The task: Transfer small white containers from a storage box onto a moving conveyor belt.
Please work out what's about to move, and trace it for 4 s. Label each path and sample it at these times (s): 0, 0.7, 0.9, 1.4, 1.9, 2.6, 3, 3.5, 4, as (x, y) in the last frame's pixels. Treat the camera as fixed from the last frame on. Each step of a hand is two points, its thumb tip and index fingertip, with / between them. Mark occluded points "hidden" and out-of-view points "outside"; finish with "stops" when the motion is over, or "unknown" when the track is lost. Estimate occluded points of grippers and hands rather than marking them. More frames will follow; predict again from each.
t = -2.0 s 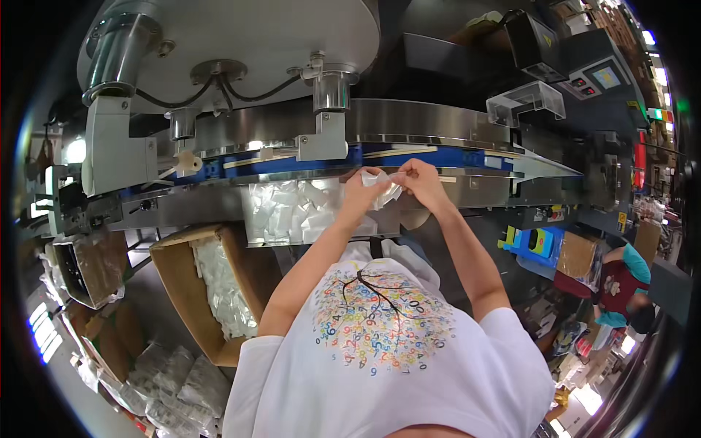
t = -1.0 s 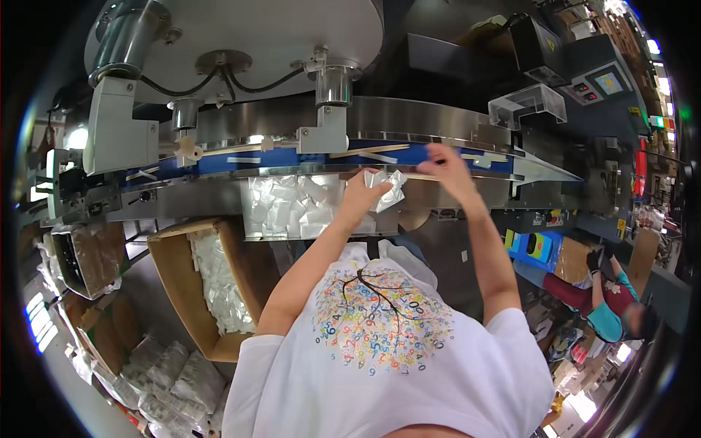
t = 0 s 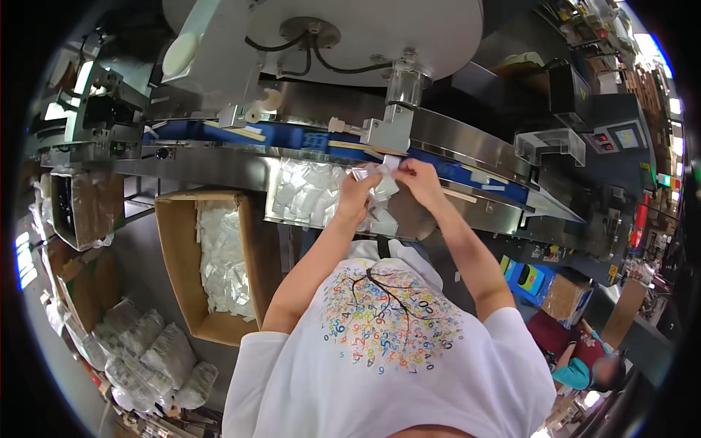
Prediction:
bunch of small white packets: (378, 183) (293, 176) (278, 178) (269, 179) (257, 187) hidden hidden hidden hidden
bunch of small white packets: hidden hidden hidden hidden hidden hidden (229, 217) (211, 241) (251, 194)
small white packet: hidden (314, 172) (298, 147) hidden hidden hidden hidden hidden hidden
small white packet: hidden hidden hidden hidden hidden (296, 186) (287, 126) hidden hidden
left hand: (379, 176)/(374, 164) (302, 172)/(299, 164) (289, 172)/(287, 164) (264, 165)/(270, 160) (238, 175)/(253, 162) (251, 217)/(227, 207) (239, 217)/(232, 214) (206, 243)/(206, 241) (251, 198)/(252, 191)
right hand: (395, 179)/(401, 176) (321, 168)/(324, 160) (308, 152)/(315, 151) (312, 134)/(320, 125) (289, 130)/(293, 123) (301, 188)/(294, 179) (294, 135)/(296, 125) (286, 197)/(286, 191) (277, 181)/(282, 176)

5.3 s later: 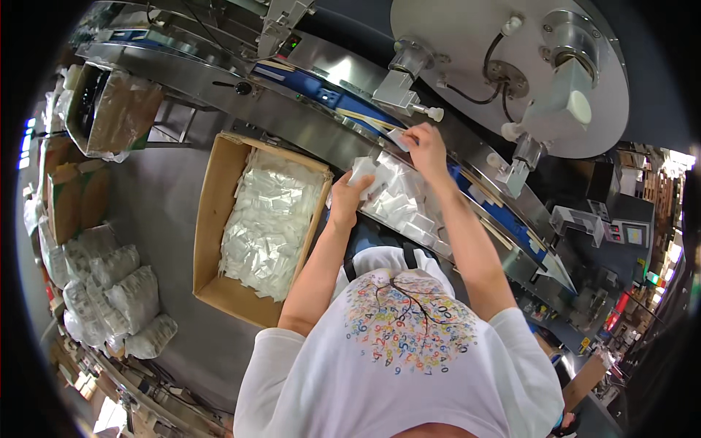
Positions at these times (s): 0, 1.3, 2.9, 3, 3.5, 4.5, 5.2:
bunch of small white packets: (367, 174) (318, 157) hidden hidden hidden hidden hidden
bunch of small white packets: hidden hidden (268, 202) (269, 202) (252, 217) (347, 180) (349, 179)
left hand: (372, 176)/(371, 170) (320, 159)/(322, 156) (279, 206)/(273, 213) (278, 208)/(274, 212) (255, 222)/(256, 216) (342, 181)/(340, 177) (357, 181)/(354, 170)
right hand: (404, 136)/(409, 132) (355, 163)/(359, 159) (349, 96)/(346, 76) (344, 91)/(340, 70) (270, 221)/(267, 204) (391, 126)/(401, 119) (363, 160)/(369, 160)

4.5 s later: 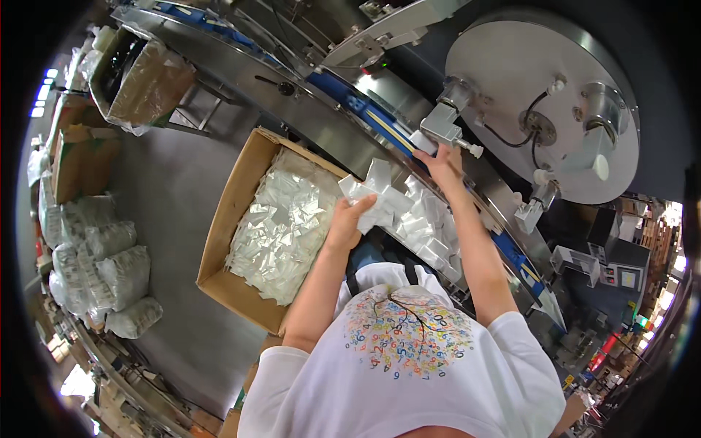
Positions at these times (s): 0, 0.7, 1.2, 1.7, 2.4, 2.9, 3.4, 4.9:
bunch of small white packets: (373, 197) (375, 197) (374, 204) (381, 203) (384, 208) stops
small white packet: hidden hidden (383, 176) (392, 138) hidden hidden hidden hidden
small white packet: hidden hidden hidden hidden (393, 202) (400, 140) hidden hidden
left hand: (370, 198)/(367, 193) (383, 199)/(380, 189) (382, 203)/(379, 194) (393, 214)/(392, 206) (392, 207)/(390, 203) (394, 205)/(392, 195) stops
right hand: (419, 152)/(428, 147) (390, 181)/(395, 181) (384, 175)/(385, 170) (377, 185)/(379, 183) (395, 209)/(398, 203) (408, 166)/(414, 162) (400, 161)/(406, 155) (398, 194)/(399, 191)

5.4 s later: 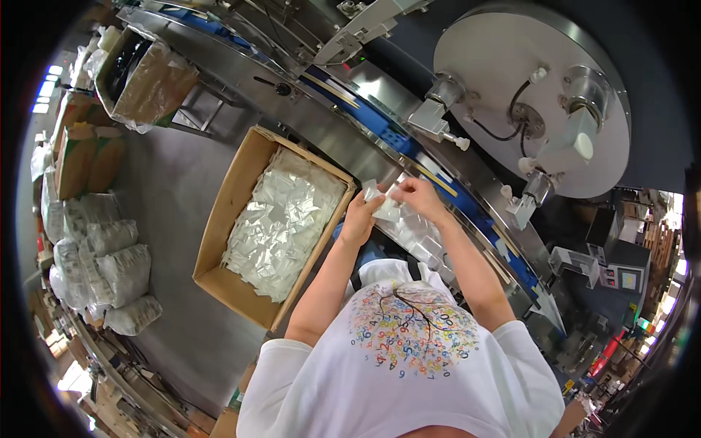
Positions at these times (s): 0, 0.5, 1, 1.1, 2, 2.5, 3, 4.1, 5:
bunch of small white packets: (379, 199) (369, 188) (362, 185) (358, 188) hidden hidden hidden hidden hidden
bunch of small white packets: hidden hidden hidden hidden (302, 203) (291, 202) (299, 202) (449, 235) (449, 236)
small white packet: hidden hidden (361, 175) (374, 146) hidden hidden hidden hidden hidden
small white packet: hidden hidden hidden hidden (402, 137) (359, 110) hidden hidden hidden
left hand: (383, 198)/(383, 186) (369, 185)/(366, 175) (361, 177)/(361, 175) (361, 181)/(360, 176) (316, 204)/(294, 207) (301, 205)/(297, 205) (289, 192)/(295, 190) (456, 229)/(449, 230) (450, 237)/(452, 228)
right hand: (395, 189)/(398, 188) (394, 195)/(395, 199) (376, 175)/(379, 177) (379, 155)/(383, 159) (404, 135)/(411, 134) (365, 114)/(377, 98) (313, 192)/(321, 182) (464, 238)/(458, 240) (486, 223)/(493, 219)

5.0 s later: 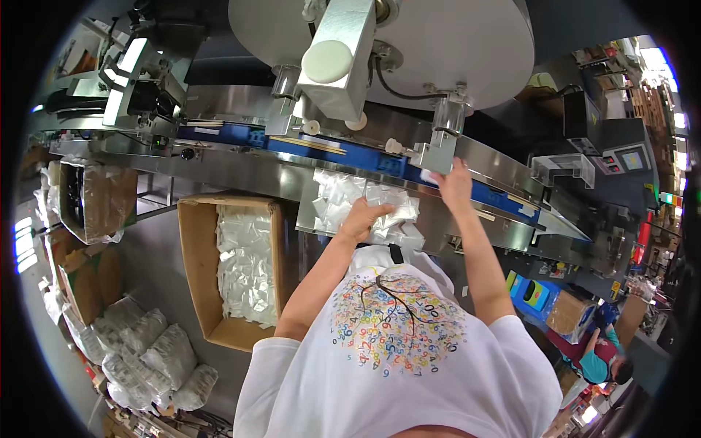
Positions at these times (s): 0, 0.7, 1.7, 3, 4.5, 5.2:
bunch of small white packets: (392, 207) (391, 222) (394, 205) (442, 216) (439, 209) (403, 199)
left hand: (392, 208)/(394, 197) (394, 220)/(394, 208) (385, 199)/(386, 192) (437, 216)/(433, 203) (449, 206)/(451, 204) (408, 194)/(408, 186)
right hand: (431, 174)/(437, 166) (387, 195)/(387, 187) (422, 196)/(424, 193) (466, 196)/(466, 191) (459, 211)/(457, 207) (426, 203)/(426, 202)

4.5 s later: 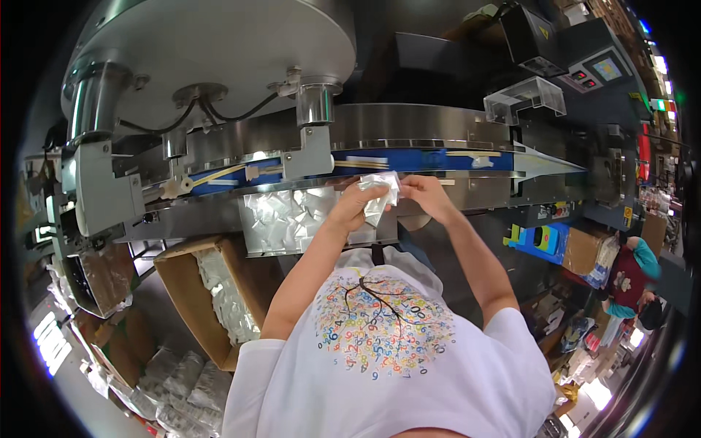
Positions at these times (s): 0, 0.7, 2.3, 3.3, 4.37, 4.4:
bunch of small white packets: (379, 194) (336, 196) (443, 178) (404, 187) hidden hidden
left hand: (384, 189)/(390, 184) (335, 191)/(335, 182) (448, 175)/(449, 167) (407, 184)/(396, 173) (321, 233)/(321, 227) (321, 233)/(322, 228)
right hand: (404, 187)/(402, 183) (362, 191)/(364, 189) (488, 155)/(500, 152) (430, 161)/(432, 152) (356, 183)/(364, 176) (356, 174)/(363, 167)

